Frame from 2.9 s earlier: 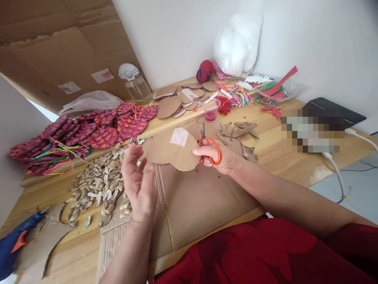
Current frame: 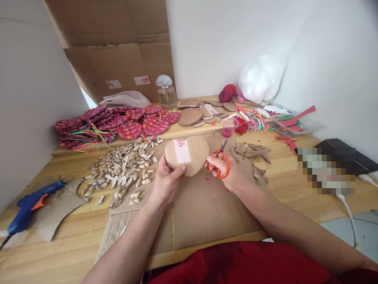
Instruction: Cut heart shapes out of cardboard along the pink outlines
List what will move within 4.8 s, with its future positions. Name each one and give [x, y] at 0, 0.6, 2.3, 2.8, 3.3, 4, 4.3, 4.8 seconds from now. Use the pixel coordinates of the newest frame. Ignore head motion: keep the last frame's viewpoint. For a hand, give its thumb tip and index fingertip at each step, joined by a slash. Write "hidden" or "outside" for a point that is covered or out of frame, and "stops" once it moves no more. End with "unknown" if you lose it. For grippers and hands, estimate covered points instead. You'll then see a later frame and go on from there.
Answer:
orange-handled scissors: [220, 159] [221, 159] hidden [219, 145] [218, 151] [225, 148] [226, 146] [221, 154]
cardboard heart with red-printed label: [187, 155] [189, 156] [173, 148] [181, 151] [180, 154] [188, 151] [143, 145] [180, 150]
left hand: [187, 165]/[175, 150] [188, 167]/[177, 150] [168, 157]/[162, 154] [174, 158]/[164, 144] unknown

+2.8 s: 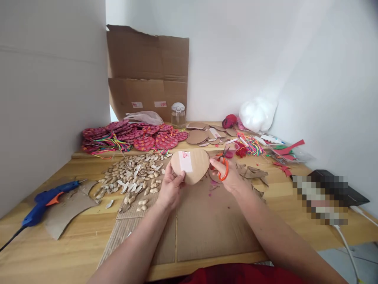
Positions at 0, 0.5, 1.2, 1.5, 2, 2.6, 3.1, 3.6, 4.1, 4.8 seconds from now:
orange-handled scissors: [223, 163] [221, 169] [228, 167] [229, 165] [224, 171] [221, 171] [218, 173] [222, 168] stops
cardboard heart with red-printed label: [190, 165] [189, 168] [196, 166] [161, 156] [189, 164] [195, 169] [197, 171] [201, 165] stops
cardboard heart with pale tape patch: hidden [207, 161] [210, 165] [205, 158] [206, 158] [196, 169] [197, 171] [201, 167] [203, 166] [203, 164]
right hand: [212, 158]/[213, 160] [207, 170]/[211, 172] [217, 162]/[219, 165] [217, 160]/[220, 163] [209, 166]/[211, 171] [208, 169]/[207, 163] [207, 171]/[207, 167] [209, 166]/[211, 162] stops

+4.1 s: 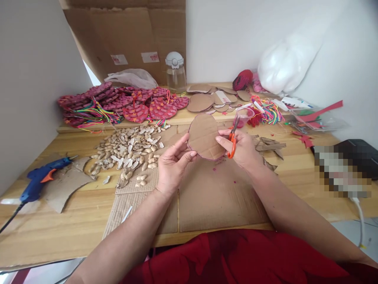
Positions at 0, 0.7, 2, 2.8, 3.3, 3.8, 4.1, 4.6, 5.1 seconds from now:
orange-handled scissors: [233, 140] [233, 139] [227, 145] [231, 145] [231, 145] [227, 146] [228, 145] [229, 148] [234, 150]
cardboard heart with red-printed label: [207, 136] [206, 136] [199, 143] [193, 142] stops
cardboard heart with pale tape patch: [207, 138] [207, 137] [200, 141] [195, 140] stops
left hand: [196, 153]/[188, 134] [195, 152]/[187, 137] [194, 150]/[191, 153] [191, 149]/[185, 145] [190, 148]/[184, 145] [190, 147]/[184, 144] [190, 148]/[167, 129] [188, 148]/[164, 129] [186, 147]/[158, 126]
right hand: [216, 137]/[217, 134] [216, 137]/[218, 133] [216, 145]/[215, 138] [214, 144]/[214, 133] [212, 143]/[210, 137] [209, 143]/[210, 143] [209, 144]/[211, 145] [209, 146]/[213, 148] [213, 149]/[216, 148]

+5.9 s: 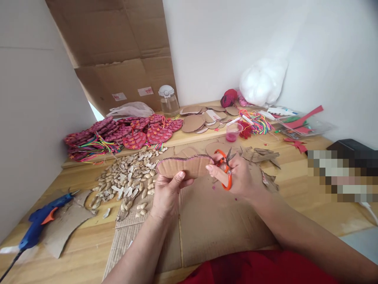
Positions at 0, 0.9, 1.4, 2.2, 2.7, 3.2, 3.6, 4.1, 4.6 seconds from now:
orange-handled scissors: [225, 166] [222, 160] [224, 157] [225, 158] [224, 158] [224, 158] [224, 158] [223, 162] [227, 167]
cardboard heart with red-printed label: [185, 167] [195, 168] [197, 165] [197, 165] [197, 166] [196, 165] [196, 166] [194, 167] [192, 169]
cardboard heart with pale tape patch: [186, 166] [196, 168] [198, 165] [198, 166] [197, 167] [197, 166] [197, 167] [194, 166] [193, 167]
left hand: [185, 172]/[181, 166] [192, 174]/[191, 172] [197, 180]/[191, 176] [201, 189]/[193, 177] [199, 184]/[193, 176] [197, 180]/[193, 176] [197, 180]/[194, 177] [194, 175]/[189, 168] [192, 176]/[187, 167]
right hand: [205, 170]/[209, 168] [205, 163]/[213, 164] [208, 161]/[214, 160] [209, 163]/[214, 162] [208, 164]/[213, 163] [208, 163]/[214, 162] [208, 163]/[216, 164] [207, 168]/[210, 167] [208, 172]/[219, 173]

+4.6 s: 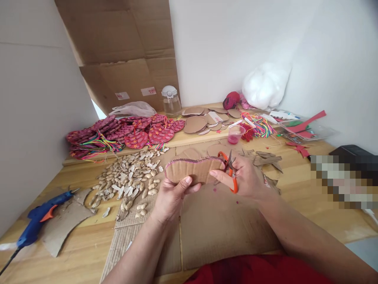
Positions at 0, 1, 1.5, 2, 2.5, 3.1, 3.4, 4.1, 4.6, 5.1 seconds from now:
orange-handled scissors: [230, 169] [230, 167] [227, 168] [224, 172] [234, 165] [228, 176] [227, 172] [224, 163] [231, 157] [232, 156]
cardboard heart with red-printed label: [194, 170] [196, 172] [187, 167] [184, 172] [187, 169] [194, 178] [192, 171] [190, 167] [176, 163] [208, 188]
cardboard heart with pale tape patch: [195, 168] [196, 170] [187, 166] [187, 171] [187, 167] [195, 177] [192, 169] [191, 167] [177, 164] [209, 189]
left hand: [194, 178]/[189, 168] [194, 179]/[193, 173] [185, 174]/[183, 170] [184, 174]/[184, 165] [188, 176]/[184, 169] [199, 181]/[197, 177] [194, 177]/[191, 170] [194, 175]/[188, 169] [182, 171]/[173, 163] [206, 193]/[202, 175]
right hand: [210, 173]/[221, 175] [211, 173]/[222, 172] [207, 175]/[215, 173] [211, 185]/[213, 179] [215, 166]/[215, 153] [209, 178]/[210, 176] [208, 174]/[207, 164] [210, 159]/[214, 164] [225, 156]/[231, 151] [225, 158]/[231, 152]

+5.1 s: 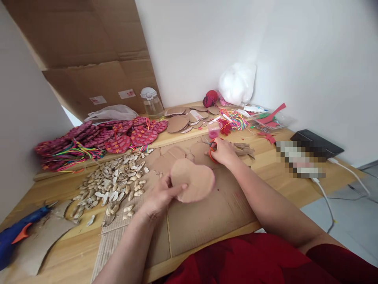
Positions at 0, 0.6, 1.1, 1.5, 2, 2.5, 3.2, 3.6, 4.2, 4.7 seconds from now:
orange-handled scissors: [213, 149] [211, 150] [211, 146] [219, 140] [214, 144] [204, 154] [204, 153] [206, 151] [206, 153] [210, 149]
cardboard heart with red-printed label: [192, 181] [164, 160] [180, 115] [184, 117] stops
cardboard heart with pale tape patch: [193, 181] [168, 161] [181, 116] [184, 120] stops
cardboard piece with pink heart outline: [204, 155] [203, 156] [201, 152] [204, 150] [172, 153] [174, 148] [172, 149] [173, 150] [175, 155] [170, 152]
left hand: [187, 185]/[185, 170] [164, 165]/[163, 163] [175, 117]/[175, 120] [185, 153]/[181, 149] [176, 163]/[171, 160] [175, 165]/[174, 164] [172, 162]/[172, 163] [177, 165]/[177, 169] [172, 164]/[166, 154] [170, 162]/[161, 152]
right hand: [207, 152]/[212, 146] [205, 151]/[210, 145] [207, 147]/[210, 144] [207, 137]/[214, 139] [202, 138]/[203, 143] [190, 154]/[196, 157] [190, 154]/[197, 156] [192, 150]/[198, 149] [191, 154]/[197, 152] [195, 146]/[196, 145]

